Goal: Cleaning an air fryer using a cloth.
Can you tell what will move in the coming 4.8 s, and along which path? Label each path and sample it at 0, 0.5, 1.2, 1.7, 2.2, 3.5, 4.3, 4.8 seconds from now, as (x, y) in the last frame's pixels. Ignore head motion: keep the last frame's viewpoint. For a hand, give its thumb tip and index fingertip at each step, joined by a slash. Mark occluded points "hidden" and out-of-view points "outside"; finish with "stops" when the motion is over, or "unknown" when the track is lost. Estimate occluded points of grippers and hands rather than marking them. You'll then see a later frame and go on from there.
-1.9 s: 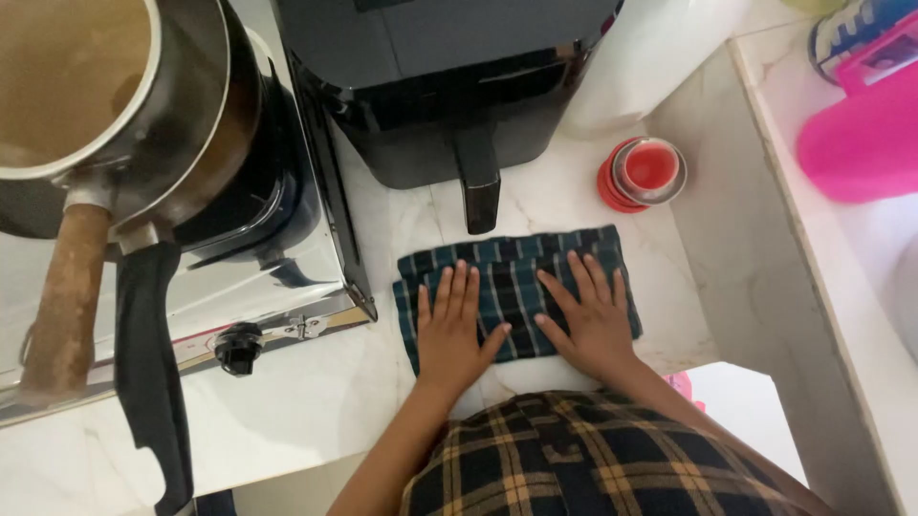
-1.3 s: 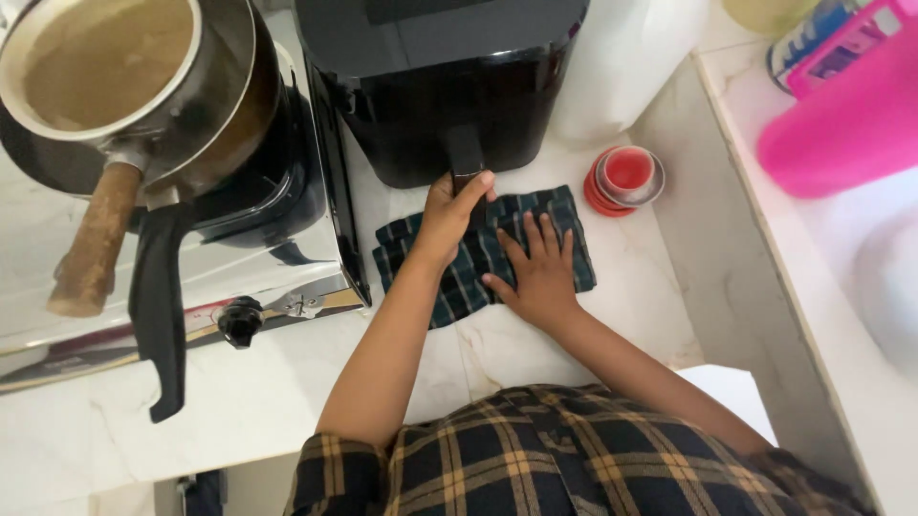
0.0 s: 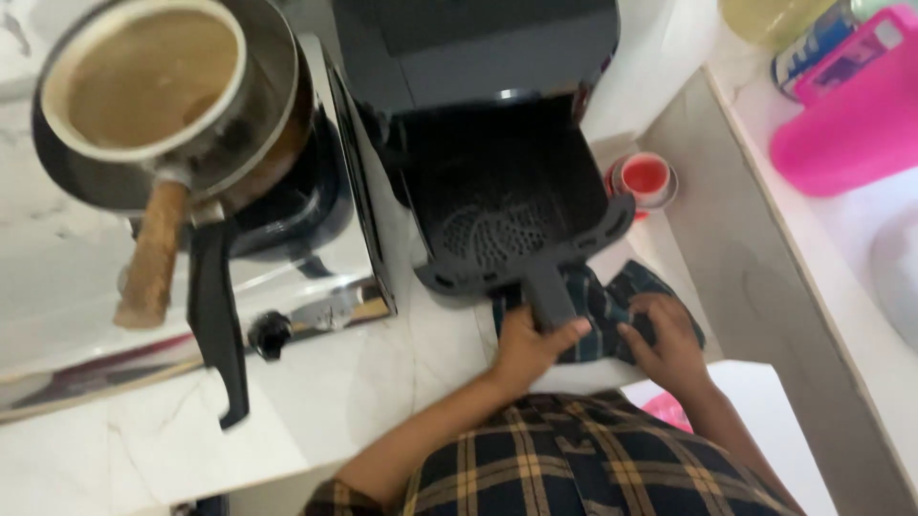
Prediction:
teal plaid cloth: (614, 312) (716, 344) (751, 290) (626, 240) (630, 228) (549, 313) (419, 301) (413, 183)
black air fryer basket: (509, 208) (505, 221) (505, 247) (505, 242) (506, 240) (523, 238) (519, 224) (517, 248)
left hand: (589, 329)/(569, 328) (570, 353)/(548, 359) (514, 397)/(531, 371) (523, 366)/(532, 368) (517, 369)/(532, 371) (529, 361)/(535, 386) (506, 361)/(517, 354) (528, 369)/(532, 374)
right hand: (622, 328)/(633, 317) (787, 330)/(757, 303) (816, 314)/(813, 259) (621, 267)/(624, 228) (627, 234)/(633, 208) (534, 382)/(527, 358) (407, 354)/(390, 332) (407, 192)/(398, 160)

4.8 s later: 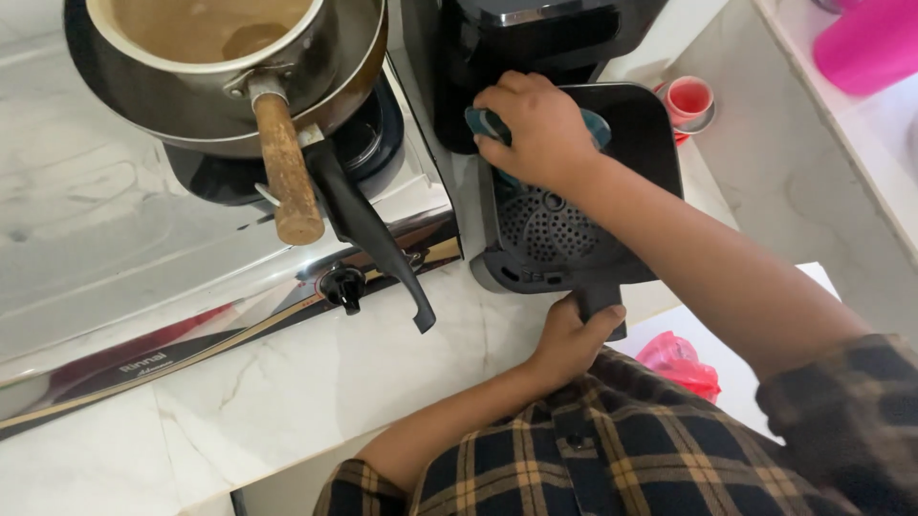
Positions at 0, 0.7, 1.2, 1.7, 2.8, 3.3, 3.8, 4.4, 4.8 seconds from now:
teal plaid cloth: (495, 129) (836, 233) (874, 246) (803, 155) (699, 208) (703, 112) (694, 186) (698, 194) (710, 159)
black air fryer basket: (577, 201) (582, 187) (602, 210) (650, 210) (608, 172) (606, 168) (600, 159) (597, 168) (599, 176)
left hand: (614, 310)/(611, 318) (609, 362)/(607, 315) (650, 343)/(638, 349) (635, 216)/(710, 257) (582, 156)/(655, 194) (567, 142)/(648, 180) (564, 137)/(642, 176) (567, 143)/(641, 185) (578, 165)/(654, 202)
right hand: (488, 138)/(481, 105) outside outside (775, 196)/(818, 149) (663, 254)/(679, 205) (692, 131)/(700, 90) (636, 273)/(640, 178) (674, 281)/(662, 168) (705, 182)/(719, 78)

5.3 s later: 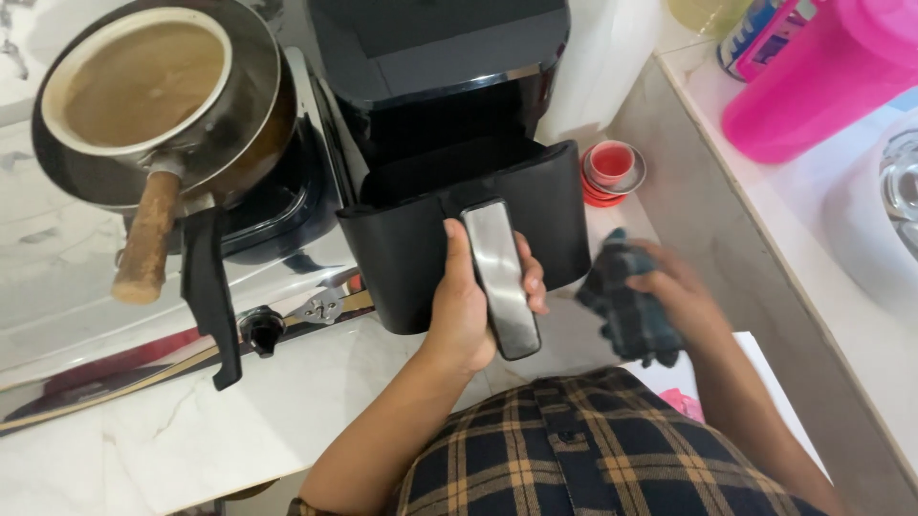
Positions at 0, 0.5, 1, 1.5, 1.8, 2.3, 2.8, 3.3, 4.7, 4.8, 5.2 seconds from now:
teal plaid cloth: (628, 298) (517, 231) (607, 325) (679, 331) (680, 319) (708, 303) (739, 329) (665, 246) (627, 229) (618, 236) (629, 282)
black air fryer basket: (466, 232) (459, 223) (485, 203) (518, 205) (519, 198) (541, 244) (596, 251) (589, 234) (550, 239) (537, 229) (544, 223)
left hand: (441, 220)/(526, 251) (497, 213)/(573, 206) (483, 186)/(565, 172) (550, 204)/(606, 198) (578, 272)/(579, 265) (619, 246)/(618, 184) (674, 242)/(644, 190) (610, 198)/(574, 168) (540, 225)/(503, 192) (539, 225)/(500, 192) (557, 231)/(497, 188)
right hand: (620, 269)/(624, 232) (517, 292)/(501, 209) (620, 379)/(601, 328) (684, 327)/(665, 242) (691, 315)/(665, 243) (743, 278)/(706, 227) (798, 305)/(756, 260) (657, 246)/(663, 201) (607, 191)/(632, 158) (588, 213)/(614, 171) (620, 305)/(614, 256)

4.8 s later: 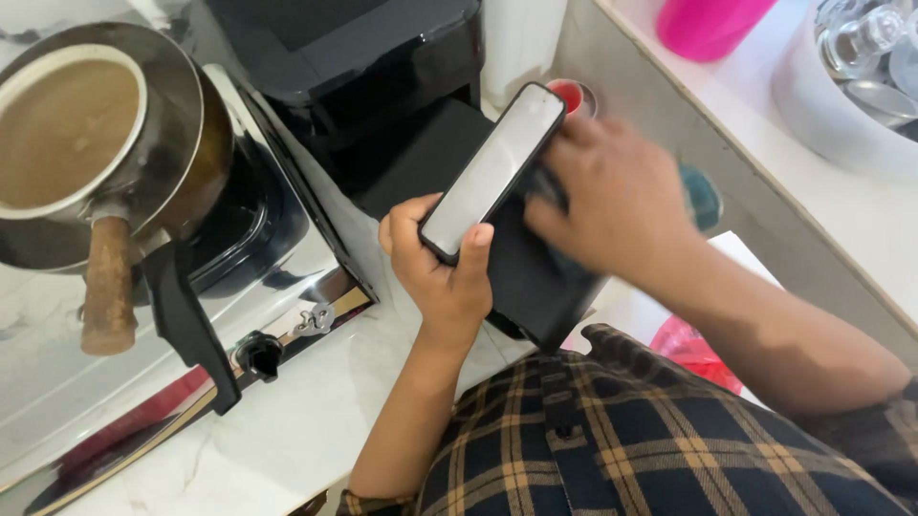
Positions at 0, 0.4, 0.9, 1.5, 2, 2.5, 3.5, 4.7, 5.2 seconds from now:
teal plaid cloth: (574, 215) (592, 259) (587, 292) (638, 215) (618, 244) (600, 249) (650, 300) (547, 268) (528, 230)
black air fryer basket: (488, 229) (494, 221) (503, 209) (522, 198) (520, 203) (538, 248) (507, 269) (501, 205) (508, 206)
left hand: (487, 226)/(445, 199) (508, 227)/(442, 196) (485, 194)/(418, 175) (462, 176)/(403, 166) (434, 161)/(385, 148) (464, 190)/(417, 151) (470, 260)/(463, 210) (487, 146)/(467, 171) (488, 135)/(469, 167)
right hand: (539, 200)/(555, 152) (590, 284)/(572, 237) (555, 354)/(559, 326) (643, 206)/(659, 176) (598, 251)/(620, 225) (592, 248)/(576, 218) (624, 359)/(578, 322) (531, 289)/(545, 240) (532, 201)/(531, 186)

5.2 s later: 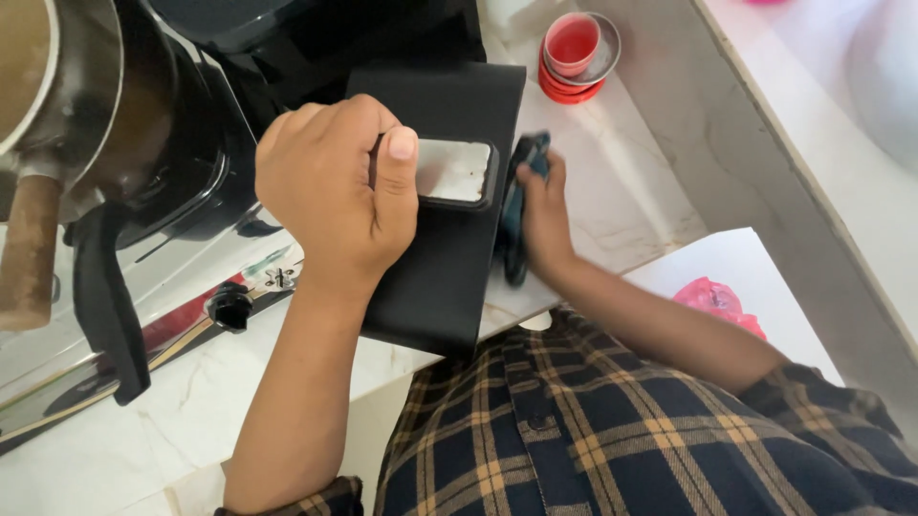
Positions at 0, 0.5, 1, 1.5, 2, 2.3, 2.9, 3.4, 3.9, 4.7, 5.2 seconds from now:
teal plaid cloth: (519, 208) (557, 234) (700, 177) (636, 262) (579, 329) (519, 382) (414, 362) (395, 238) (370, 278) (380, 258) (482, 318)
black air fryer basket: (438, 215) (419, 250) (497, 300) (454, 374) (410, 324) (432, 300) (478, 257) (474, 278) (475, 260) (481, 235) (492, 233)
left hand: (402, 126)/(398, 159) (433, 179)/(411, 175) (459, 436)/(449, 383) (386, 469)/(332, 301) (383, 431)/(347, 326) (388, 408)/(351, 332) (454, 387)/(422, 367) (446, 391)/(425, 383) (452, 387)/(426, 385) (459, 379)/(437, 369) (459, 375)/(436, 364)
right hand: (524, 177)/(530, 154) (584, 188)/(567, 171) (738, 133)/(720, 70) (651, 261)/(587, 189) (580, 342)/(516, 286) (511, 408)/(467, 358) (397, 382)/(372, 341) (366, 250)/(358, 203) (340, 273)/(330, 232) (378, 279)/(370, 224) (485, 335)/(459, 299)

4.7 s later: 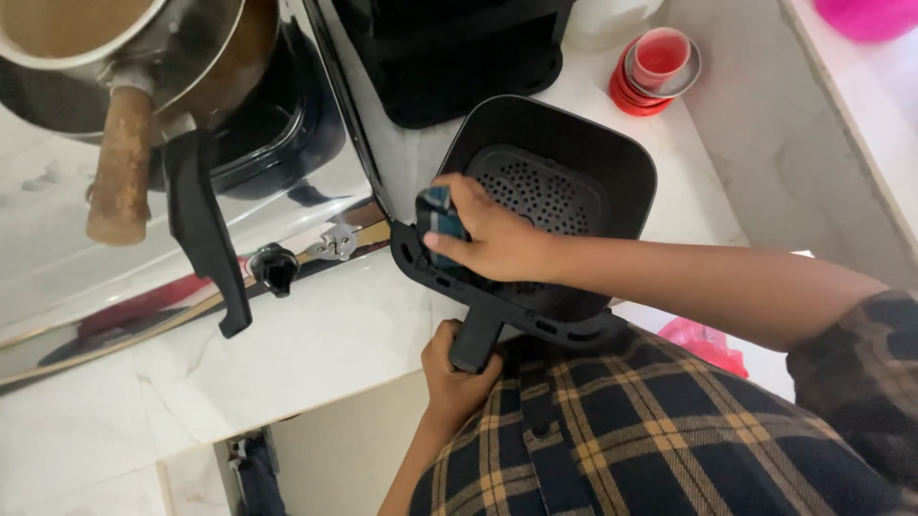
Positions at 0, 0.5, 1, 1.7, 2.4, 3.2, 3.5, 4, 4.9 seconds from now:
teal plaid cloth: (442, 222) (542, 287) (533, 130) (687, 155) (661, 253) (722, 240) (756, 290) (749, 299) (748, 245)
black air fryer basket: (534, 218) (542, 219) (534, 225) (536, 236) (506, 271) (569, 267) (606, 263) (617, 237) (560, 232)
left hand: (493, 353)/(473, 340) (492, 350)/(472, 337) (489, 347)/(471, 334) (455, 336)/(442, 318) (386, 283)/(382, 287) (450, 284)/(432, 263) (454, 272)/(444, 211) (474, 180)/(455, 151) (499, 127)/(453, 111)
right hand: (438, 241)/(437, 189) (544, 302)/(521, 267) (523, 151)/(498, 142) (694, 117)/(679, 90) (655, 215)/(644, 181) (693, 225)/(682, 165) (739, 272)/(724, 212) (747, 277)/(739, 214) (743, 209)/(744, 169)

